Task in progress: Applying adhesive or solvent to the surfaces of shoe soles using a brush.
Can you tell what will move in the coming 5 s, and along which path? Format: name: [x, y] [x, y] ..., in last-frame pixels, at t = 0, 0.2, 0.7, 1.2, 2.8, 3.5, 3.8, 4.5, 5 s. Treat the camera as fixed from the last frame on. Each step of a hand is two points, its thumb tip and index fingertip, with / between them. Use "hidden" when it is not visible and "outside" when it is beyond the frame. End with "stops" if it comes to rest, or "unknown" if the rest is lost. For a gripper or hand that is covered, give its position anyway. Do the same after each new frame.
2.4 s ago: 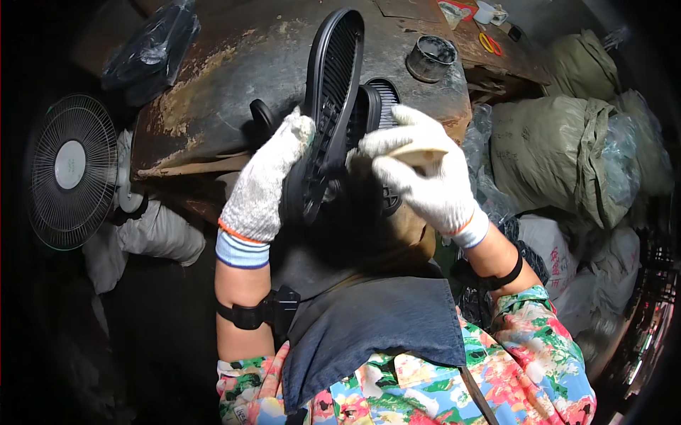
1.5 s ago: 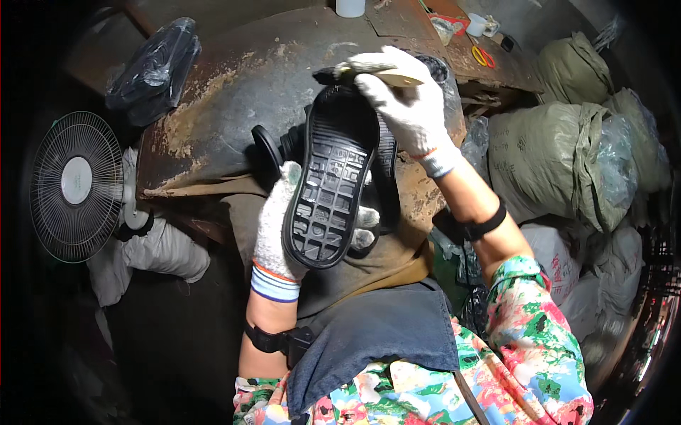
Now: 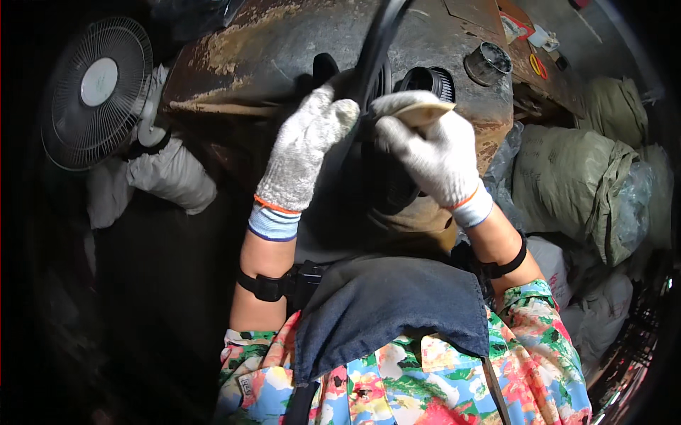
wooden-handled brush: [410, 113] [439, 84] [433, 41] [430, 41] [505, 39] [431, 118] [443, 155] [475, 47] [450, 35]
black rubber shoe sole: [367, 80] [365, 101] [272, 193] hidden hidden hidden hidden hidden hidden
black rubber shoe sole: hidden hidden hidden hidden [366, 64] [377, 84] [380, 81] [395, 117] [377, 106]
left hand: [333, 120]/[343, 93] [346, 136]/[353, 112] [258, 204]/[281, 205] [238, 167]/[224, 146] [315, 60]/[388, 60] [331, 78]/[382, 76] [330, 73]/[360, 78] [338, 99]/[396, 120] [330, 83]/[399, 91]
right hand: [383, 124]/[383, 111] [415, 85]/[415, 78] [439, 38]/[427, 28] [441, 49]/[435, 28] [504, 47]/[504, 39] [409, 125]/[418, 88] [424, 160]/[426, 145] [455, 48]/[459, 42] [439, 34]/[440, 23]

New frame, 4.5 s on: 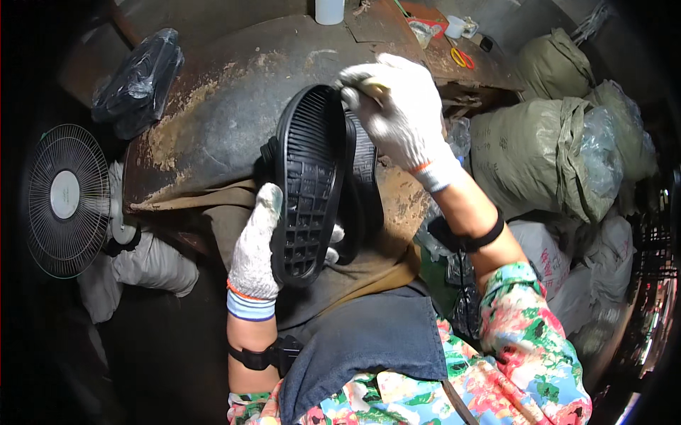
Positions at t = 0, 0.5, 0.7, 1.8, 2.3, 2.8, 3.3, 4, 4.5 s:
wooden-handled brush: [364, 86] [340, 82] [294, 130] [332, 145] [352, 97] [359, 87] [438, 63] [448, 65] [423, 69]
black rubber shoe sole: [311, 186] [291, 182] [290, 182] [275, 198] [161, 343] hidden hidden hidden hidden
black rubber shoe sole: hidden hidden hidden hidden hidden hidden [288, 207] [252, 190] [281, 165]
left hand: [254, 188]/[314, 187] [244, 175]/[306, 160] [247, 180]/[301, 158] [244, 211]/[269, 193] [152, 358]/[168, 331] [269, 217]/[269, 202] [283, 213]/[272, 194] [229, 207]/[228, 185] [275, 184]/[248, 166]
right hand: [344, 96]/[346, 89] [329, 85]/[328, 73] [284, 145]/[275, 133] [314, 154]/[315, 139] [359, 93]/[347, 86] [380, 91]/[365, 76] [445, 60]/[441, 51] [445, 64]/[443, 56] [408, 71]/[416, 69]

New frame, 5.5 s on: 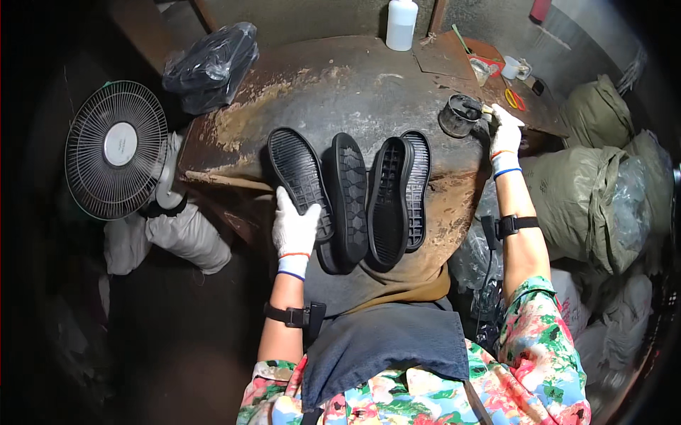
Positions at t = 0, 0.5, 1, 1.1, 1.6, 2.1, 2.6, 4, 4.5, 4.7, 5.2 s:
wooden-handled brush: [485, 109] [480, 100] [427, 106] [415, 120] [422, 213] [445, 129] [423, 119] [359, 219] [378, 204] [375, 177] [369, 136]
black rubber shoe sole: [301, 184] [329, 144] [386, 186] [386, 186] [366, 157] [381, 180] [380, 194] [345, 168] [315, 138] [344, 140] [263, 273]
left hand: [314, 205]/[278, 190] [286, 156]/[355, 136] [346, 168]/[398, 180] [348, 169]/[403, 180] [333, 149]/[373, 151] [356, 168]/[384, 182] [339, 176]/[389, 192] [311, 171]/[359, 162] [265, 164]/[311, 152] [326, 187]/[335, 171] [242, 289]/[273, 278]
right hand: [496, 107]/[493, 103] [476, 106]/[476, 95] [432, 101]/[423, 92] [420, 116]/[409, 114] [406, 223]/[405, 207] [431, 133]/[431, 125] [408, 125]/[406, 113] [361, 234]/[345, 219] [361, 220]/[358, 204] [360, 194]/[357, 182] [370, 137]/[363, 124]

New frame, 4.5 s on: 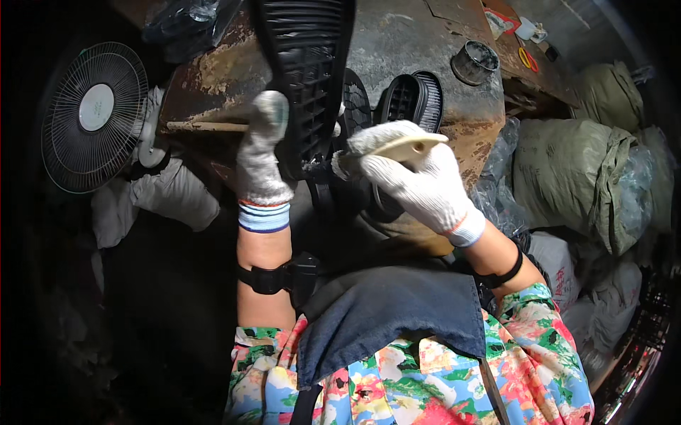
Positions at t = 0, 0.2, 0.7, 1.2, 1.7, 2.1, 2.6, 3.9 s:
wooden-handled brush: [385, 152] [379, 121] [373, 74] [401, 57] [518, 64] [481, 57] [528, 64] [413, 169]
black rubber shoe sole: [309, 74] [342, 77] [249, 232] hidden hidden hidden hidden hidden
black rubber shoe sole: [300, 129] [300, 129] [300, 129] [300, 129] [299, 162] [249, 163] [225, 150] [348, 114]
left hand: [247, 106]/[303, 91] [320, 131]/[331, 113] [227, 251]/[260, 237] [252, 192]/[247, 176] [300, 168]/[278, 152] [248, 181]/[241, 164] [229, 173]/[243, 155] [298, 109]/[347, 118]
right hand: [364, 170]/[360, 151] [361, 139]/[358, 126] [373, 75]/[365, 61] [420, 74]/[411, 57] [517, 65]/[515, 54] [475, 57]/[478, 57] [527, 63]/[527, 55] [391, 174]/[386, 165]

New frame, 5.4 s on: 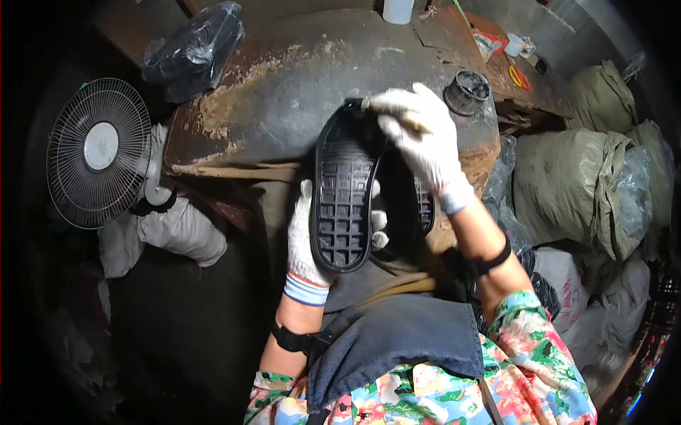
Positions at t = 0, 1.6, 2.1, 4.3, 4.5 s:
wooden-handled brush: [385, 107] [388, 128] [420, 118] [437, 80] [413, 109]
black rubber shoe sole: [346, 188] [317, 242] hidden hidden hidden
left hand: [305, 185]/[364, 176] [289, 260]/[312, 242] [174, 292]/[170, 271] [336, 159]/[391, 157] [338, 164]/[393, 159]
right hand: [379, 125]/[373, 114] [397, 129]/[389, 118] [435, 119]/[425, 102] [443, 78]/[433, 69] [417, 104]/[408, 99]

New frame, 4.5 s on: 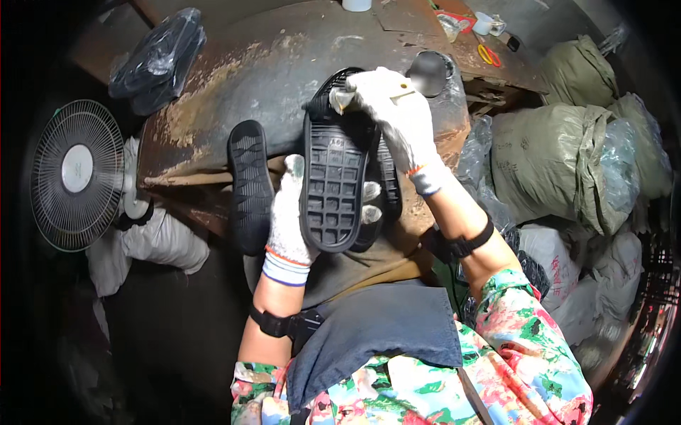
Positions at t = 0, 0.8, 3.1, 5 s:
wooden-handled brush: [360, 98] [414, 136] [325, 185] [352, 83]
black rubber shoe sole: [335, 165] [331, 156] [309, 161] hidden
left hand: [291, 162]/[345, 151] [303, 185]/[328, 163] [265, 167]/[310, 146] [200, 238]/[186, 230]
right hand: [362, 92]/[354, 88] [393, 139]/[395, 129] [313, 196]/[302, 188] [359, 80]/[349, 68]

